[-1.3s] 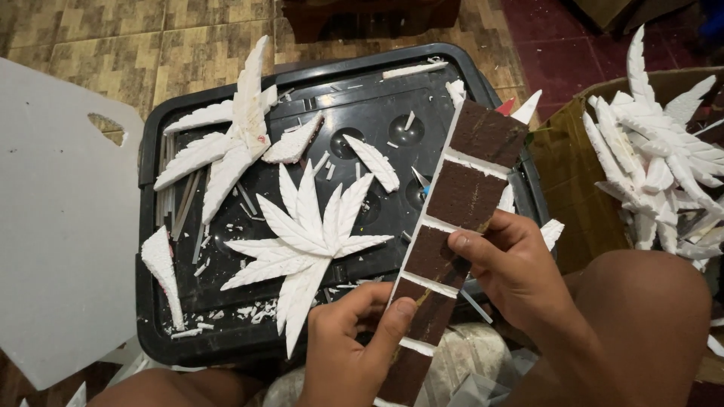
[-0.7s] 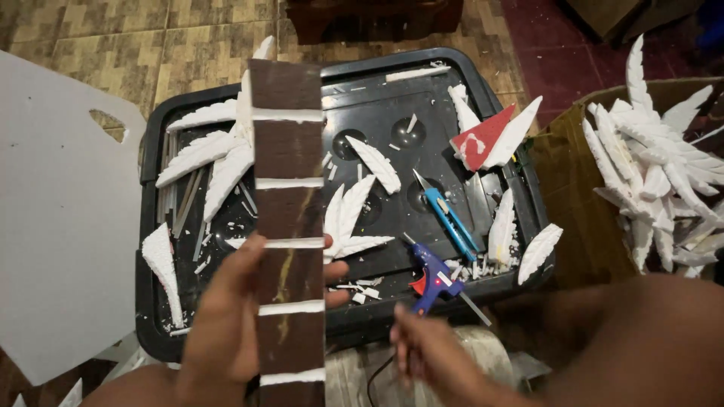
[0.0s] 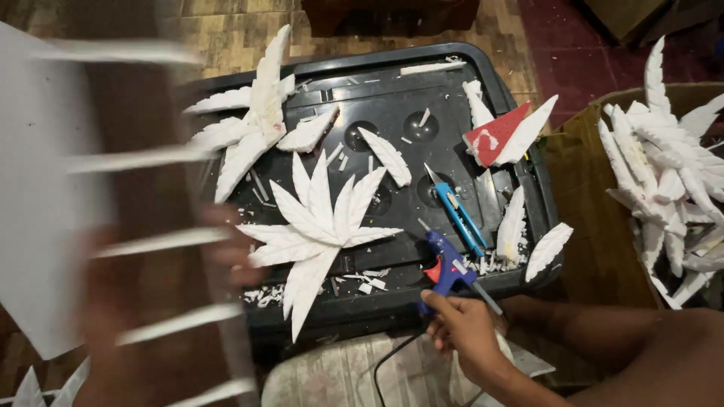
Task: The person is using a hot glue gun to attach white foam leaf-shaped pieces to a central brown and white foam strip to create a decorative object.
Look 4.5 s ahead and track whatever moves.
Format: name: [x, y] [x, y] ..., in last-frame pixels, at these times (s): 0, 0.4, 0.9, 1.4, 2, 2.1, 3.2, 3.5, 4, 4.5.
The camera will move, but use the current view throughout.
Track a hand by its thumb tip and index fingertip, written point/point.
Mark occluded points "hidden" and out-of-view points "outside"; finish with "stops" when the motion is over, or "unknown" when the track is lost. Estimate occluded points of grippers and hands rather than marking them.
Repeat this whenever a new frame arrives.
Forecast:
brown foam strip with white grooves: [158, 249] [27, 367] [331, 279] [358, 282] [353, 282] [352, 282] [364, 277] [367, 276] [347, 285] [336, 290]
blue hot glue gun: [450, 265] [586, 210] [490, 312] [455, 346] [455, 344] [459, 344] [462, 351] [462, 351] [451, 353] [446, 355]
left hand: [133, 247]/[192, 215] outside/[5, 259] [298, 265]/[349, 252] [321, 272]/[378, 263] [317, 268]/[367, 248] [322, 270]/[365, 248] [337, 277]/[365, 254] [341, 281]/[368, 256] [310, 282]/[368, 261] [303, 283]/[370, 273]
right hand: [431, 295]/[431, 319] [537, 254]/[531, 233] [494, 330]/[451, 285] [457, 363]/[424, 346] [456, 363]/[430, 342] [459, 366]/[434, 345] [466, 381]/[440, 344] [461, 380]/[437, 343] [429, 382]/[426, 337] [419, 382]/[428, 343]

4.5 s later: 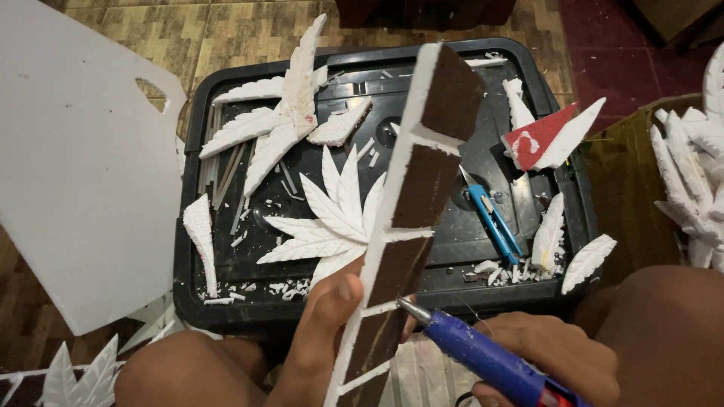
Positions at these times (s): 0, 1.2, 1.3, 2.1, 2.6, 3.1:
brown foam strip with white grooves: [385, 288] [370, 276] [370, 276] [362, 269] [365, 272] [298, 264]
blue hot glue gun: [496, 364] [528, 291] [515, 264] [484, 269] stops
left hand: [355, 280]/[416, 273] [320, 257]/[390, 241] [320, 253]/[393, 243] [318, 244]/[385, 233] [323, 246]/[387, 235] [253, 243]/[316, 224]
right hand: [461, 388]/[472, 349] [514, 303]/[498, 285] [511, 272]/[491, 267] [491, 281]/[471, 300] [480, 291]/[470, 309] [481, 295]/[473, 314]

